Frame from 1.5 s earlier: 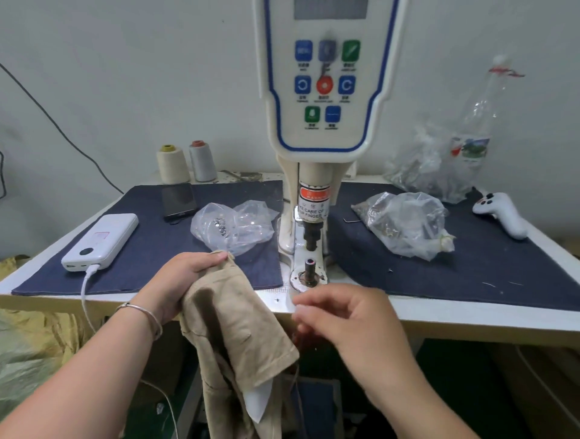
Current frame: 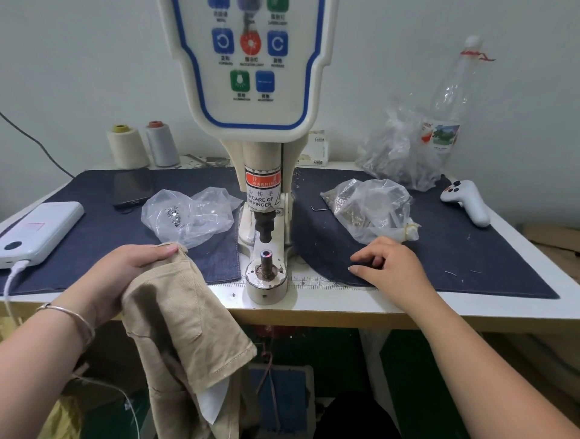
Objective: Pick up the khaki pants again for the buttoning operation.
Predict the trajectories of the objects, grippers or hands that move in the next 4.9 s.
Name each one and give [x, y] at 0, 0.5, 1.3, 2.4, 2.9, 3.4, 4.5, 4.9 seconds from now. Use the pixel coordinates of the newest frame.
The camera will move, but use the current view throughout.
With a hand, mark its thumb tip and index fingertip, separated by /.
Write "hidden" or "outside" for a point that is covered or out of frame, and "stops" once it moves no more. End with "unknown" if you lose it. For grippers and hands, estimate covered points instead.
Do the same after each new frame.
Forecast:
khaki pants: [186, 339] [188, 337] [186, 340] [175, 381] outside [297, 410] [281, 330] [286, 328]
small metal rivet back: hidden [350, 263] [259, 250] [258, 259] [258, 259] hidden hidden hidden
left hand: [178, 249]/[189, 260] [177, 249]/[187, 263] [176, 247]/[187, 262] [179, 289]/[174, 311] [140, 424]/[194, 408] [188, 359]/[223, 337] [242, 260]/[241, 272] [250, 247]/[212, 270]
right hand: [349, 267]/[348, 259] [348, 263]/[346, 265] [262, 249]/[266, 246] [302, 348]/[303, 338] [310, 413]/[257, 379] [311, 285]/[276, 310] [281, 226]/[299, 250] [284, 227]/[296, 260]

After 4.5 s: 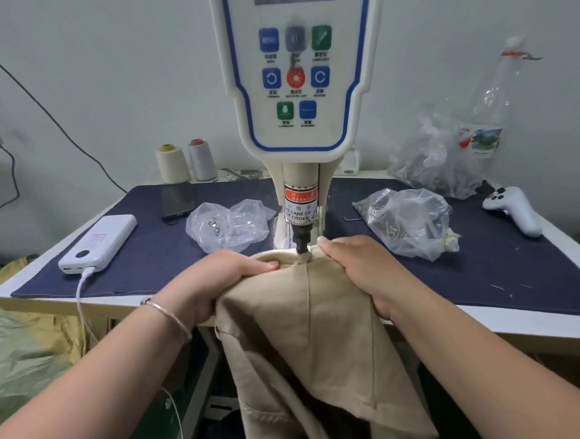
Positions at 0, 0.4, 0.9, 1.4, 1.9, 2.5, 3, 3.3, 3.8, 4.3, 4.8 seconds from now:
khaki pants: [317, 339] [322, 337] [320, 329] [315, 337] [314, 337] [311, 344] [311, 342] [310, 340] [310, 340] [311, 345] [298, 371]
left hand: [279, 269]/[278, 281] [286, 257]/[252, 279] [285, 248]/[276, 269] [285, 262]/[276, 273] [264, 273]/[269, 268] [262, 279]/[265, 270] [261, 279]/[265, 271] [260, 280]/[264, 272] [260, 280]/[264, 272] [273, 264]/[267, 278] [259, 295]/[257, 309]
right hand: [316, 238]/[334, 261] [318, 238]/[331, 271] [318, 228]/[317, 253] [318, 242]/[331, 270] [324, 248]/[332, 269] [334, 253]/[337, 255] [337, 251]/[343, 254] [336, 252]/[342, 255] [336, 253]/[342, 256] [334, 237]/[340, 244] [328, 280]/[324, 291]

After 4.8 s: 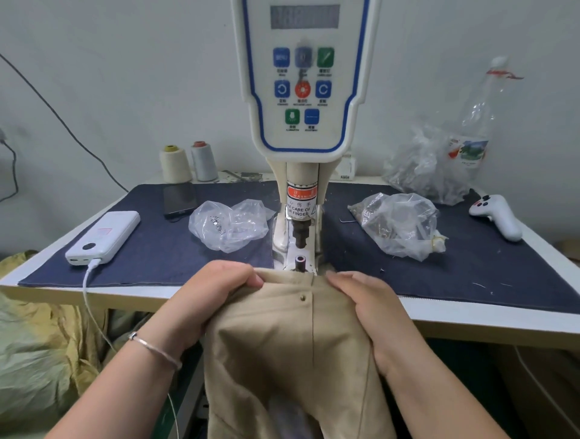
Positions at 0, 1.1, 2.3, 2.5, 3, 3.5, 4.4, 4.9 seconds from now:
khaki pants: [295, 353] [321, 405] [307, 385] [367, 386] [328, 383] [346, 371] [197, 330] [213, 320]
left hand: [261, 283]/[258, 297] [338, 354]/[314, 327] [316, 287]/[317, 300] [346, 299]/[344, 309] [340, 286]/[337, 299] [270, 316]/[283, 328] [238, 248]/[215, 268] [223, 246]/[198, 258]
right hand: [324, 271]/[320, 281] [357, 351]/[345, 343] [352, 318]/[311, 302] [371, 304]/[362, 293] [381, 353]/[321, 293] [473, 377]/[425, 342] [408, 233]/[398, 229] [390, 234]/[390, 240]

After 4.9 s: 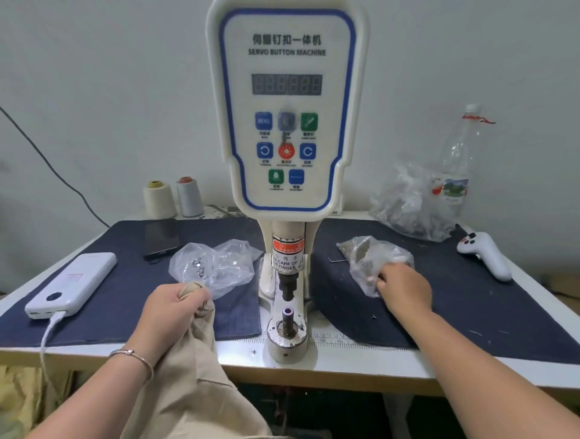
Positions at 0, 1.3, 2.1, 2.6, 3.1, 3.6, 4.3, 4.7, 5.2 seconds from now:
khaki pants: [190, 385] [193, 386] [195, 388] [193, 389] [196, 394] [201, 395] [201, 402] stops
small metal rivet cap: hidden hidden [371, 276] [344, 305] [322, 299] [305, 306] [291, 300] [291, 301] hidden
left hand: [205, 294]/[176, 311] [202, 290]/[183, 311] [202, 289]/[185, 310] [202, 290]/[186, 315] [205, 288]/[181, 310] [204, 291]/[186, 312] stops
right hand: [381, 276]/[381, 282] [388, 268]/[390, 277] [373, 277]/[368, 281] [346, 313]/[340, 305] [322, 299]/[316, 302] [305, 309]/[304, 316] [287, 304]/[290, 308] [289, 307]/[285, 308] [297, 309]/[283, 307]

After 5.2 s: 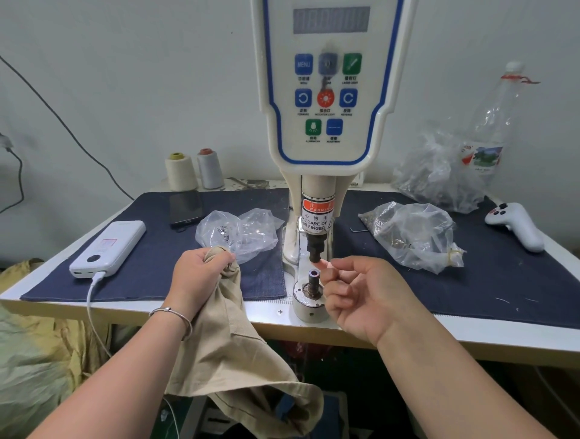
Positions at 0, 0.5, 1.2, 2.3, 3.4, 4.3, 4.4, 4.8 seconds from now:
khaki pants: [231, 355] [232, 350] [226, 341] [223, 340] [223, 347] [229, 351] stops
left hand: [229, 253]/[217, 275] [229, 254]/[214, 276] [210, 252]/[201, 268] [211, 252]/[208, 269] [211, 251]/[202, 271] [215, 250]/[212, 267] stops
right hand: [324, 270]/[310, 268] [307, 302]/[299, 287] [232, 231]/[228, 223] [237, 231]/[237, 220] [234, 218]/[231, 214] [318, 266]/[321, 268] [315, 266]/[319, 268] [308, 269]/[317, 271]

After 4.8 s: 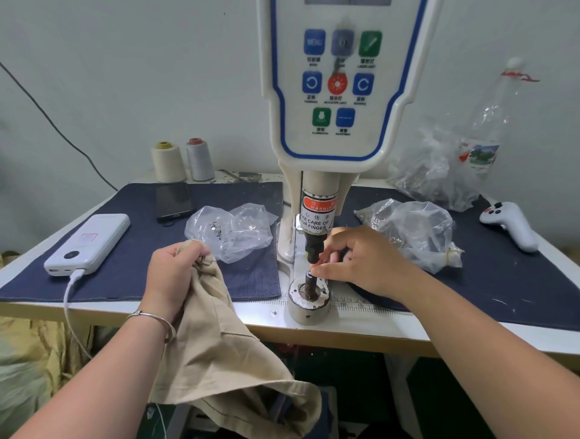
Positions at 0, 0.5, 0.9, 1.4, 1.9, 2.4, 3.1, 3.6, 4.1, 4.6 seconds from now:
khaki pants: [222, 355] [220, 355] [221, 356] [240, 414] [319, 437] [318, 360] [320, 351] [311, 348] [312, 352] [314, 352]
left hand: [205, 248]/[203, 268] [205, 249]/[203, 268] [208, 249]/[204, 267] [270, 351]/[295, 355] outside/[260, 418] [281, 271]/[286, 288] [291, 254]/[273, 282] [277, 261]/[256, 284] [275, 271]/[272, 284] [269, 265]/[272, 282]
right hand: [306, 270]/[316, 273] [307, 268]/[316, 268] [330, 261]/[331, 263] outside/[314, 304] [387, 429]/[342, 383] [342, 255]/[355, 284] [345, 257]/[363, 273] [335, 260]/[368, 277] [346, 268]/[362, 284] [351, 269]/[375, 288]

